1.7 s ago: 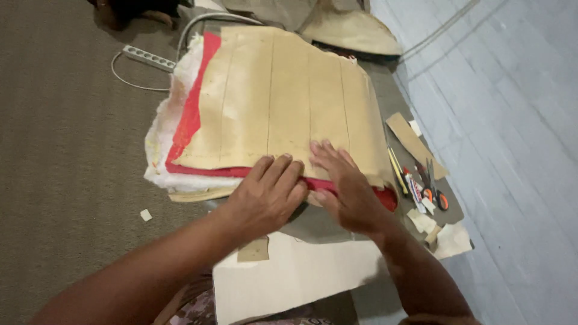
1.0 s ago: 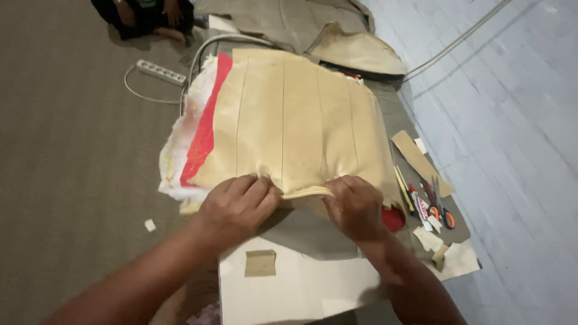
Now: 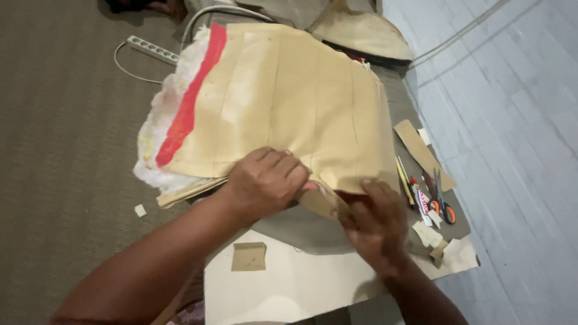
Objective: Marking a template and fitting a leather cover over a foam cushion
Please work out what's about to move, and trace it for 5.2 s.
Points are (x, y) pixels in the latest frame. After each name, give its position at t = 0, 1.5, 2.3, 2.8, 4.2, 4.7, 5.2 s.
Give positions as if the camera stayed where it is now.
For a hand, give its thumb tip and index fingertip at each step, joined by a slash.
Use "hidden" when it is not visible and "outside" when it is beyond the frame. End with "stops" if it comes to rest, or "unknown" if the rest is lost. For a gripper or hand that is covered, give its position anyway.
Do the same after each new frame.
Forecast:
tan leather cover with red foam cushion inside: (274, 113) (276, 110) (274, 112) (273, 112) (273, 114) (281, 114) (285, 117)
left hand: (315, 186)/(294, 177) (316, 180)/(304, 169) (285, 194)/(261, 173) (279, 186)/(272, 162) (330, 202)/(323, 195) (324, 179)/(319, 181) (346, 185)/(328, 182)
right hand: (339, 200)/(352, 200) (319, 182)/(338, 161) (295, 181)/(303, 162) (284, 189)/(287, 170) (334, 185)/(343, 185) (333, 196)/(340, 180) (349, 209)/(363, 190)

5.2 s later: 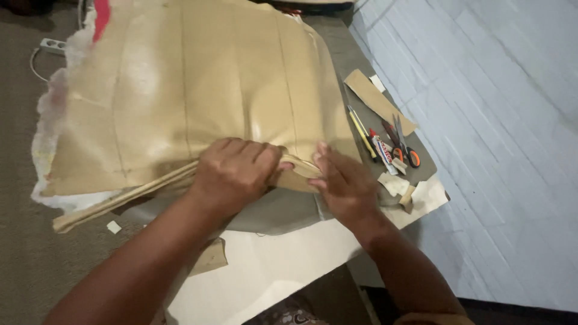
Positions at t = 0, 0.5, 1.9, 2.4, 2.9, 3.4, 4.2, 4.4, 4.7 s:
tan leather cover with red foam cushion inside: (203, 95) (201, 94) (177, 95) (182, 93) (179, 94) (220, 116) (220, 112) (219, 109) (221, 104)
left hand: (289, 157)/(270, 157) (288, 149)/(270, 147) (156, 151)/(159, 141) (181, 148)/(159, 140) (247, 163)/(228, 150) (225, 205)/(218, 167) (253, 216)/(263, 176) (232, 216)/(233, 164) (218, 182)/(218, 172)
right hand: (305, 180)/(314, 156) (281, 164)/(293, 133) (205, 165)/(210, 143) (261, 178)/(268, 134) (272, 167)/(274, 136) (347, 99)/(332, 76) (276, 195)/(266, 172) (249, 237)/(245, 190) (264, 219)/(247, 191)

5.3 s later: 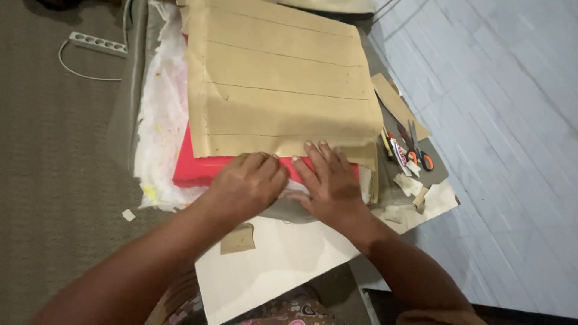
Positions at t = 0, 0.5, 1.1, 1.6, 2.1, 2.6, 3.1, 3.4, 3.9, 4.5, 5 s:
tan leather cover with red foam cushion inside: (269, 97) (270, 96) (266, 93) (235, 97) (224, 100) (219, 105) (218, 99) (218, 100) (221, 97) (229, 111) (230, 112)
left hand: (283, 181)/(279, 171) (278, 164)/(275, 153) (236, 163)/(249, 144) (350, 235)/(335, 222) (257, 172)/(234, 150) (276, 224)/(270, 145) (272, 161)/(274, 142) (268, 154)/(265, 147) (269, 150)/(265, 147) (221, 188)/(231, 142) (220, 178)/(230, 141)
right hand: (285, 195)/(293, 159) (294, 177)/(299, 155) (323, 179)/(329, 156) (371, 117)/(372, 110) (298, 180)/(297, 141) (280, 208)/(273, 202) (286, 153)/(291, 134) (282, 150)/(281, 139) (302, 150)/(294, 133) (284, 204)/(286, 141) (241, 188)/(249, 153)

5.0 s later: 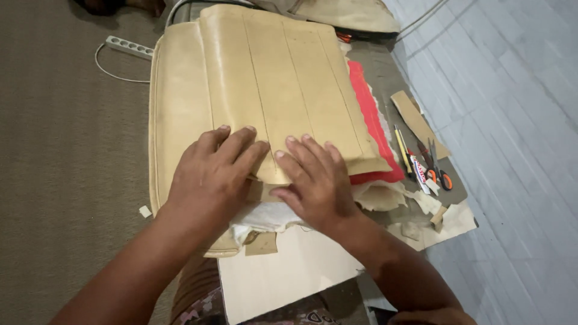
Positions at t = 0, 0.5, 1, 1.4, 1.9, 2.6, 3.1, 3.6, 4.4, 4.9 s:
tan leather cover with red foam cushion inside: (266, 117) (267, 120) (267, 117) (265, 112) (266, 111) (266, 105) stops
left hand: (250, 179)/(264, 144) (257, 172)/(263, 148) (265, 187)/(276, 153) (271, 202)/(278, 150) (262, 195)/(275, 161) (285, 213)/(271, 171) (309, 156)/(314, 145) (324, 204)/(344, 152) (330, 179)/(326, 176) (336, 174)/(341, 166)
right hand: (269, 189)/(280, 157) (301, 159)/(284, 154) (282, 217)/(276, 213) (282, 172)/(288, 184) (312, 175)/(294, 156) (317, 170)/(331, 139) (325, 177)/(331, 148) (344, 193)/(359, 182) (331, 190)/(330, 172) (342, 178)/(344, 173)

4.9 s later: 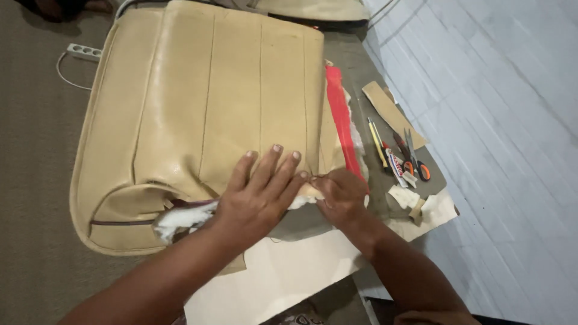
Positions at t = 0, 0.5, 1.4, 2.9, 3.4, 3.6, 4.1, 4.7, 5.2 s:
tan leather cover with red foam cushion inside: (219, 116) (217, 123) (263, 136) (258, 120) (254, 119) (254, 118) (253, 111) (255, 104) (258, 109)
left hand: (296, 185)/(302, 175) (282, 195)/(283, 194) (194, 154)/(179, 143) (261, 222)/(262, 210) (251, 203)/(242, 190) (241, 185)/(232, 189) (258, 183)/(253, 165) (247, 218)/(238, 161) (214, 173)/(210, 161)
right hand: (309, 184)/(311, 179) (335, 220)/(335, 176) (350, 202)/(357, 193) (266, 251)/(268, 187) (269, 188)/(270, 184) (263, 209)/(275, 178) (270, 180)/(280, 174) (286, 179)/(303, 174) (228, 193)/(242, 161)

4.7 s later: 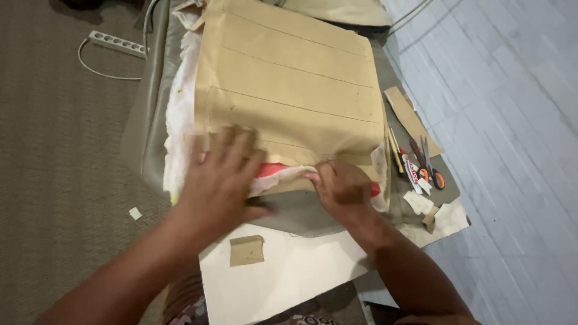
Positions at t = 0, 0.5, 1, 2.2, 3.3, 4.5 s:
tan leather cover with red foam cushion inside: (284, 101) (288, 106) (289, 100) (270, 121) (278, 126) (279, 105)
left hand: (269, 210)/(265, 154) (240, 165)/(236, 153) (238, 154)/(229, 156) (275, 197)/(288, 188) (304, 196)/(308, 138) (305, 167)/(304, 158)
right hand: (307, 176)/(323, 173) (253, 185)/(268, 155) (310, 204)/(320, 165) (377, 132)/(398, 121) (289, 200)/(310, 141) (309, 172)/(320, 159)

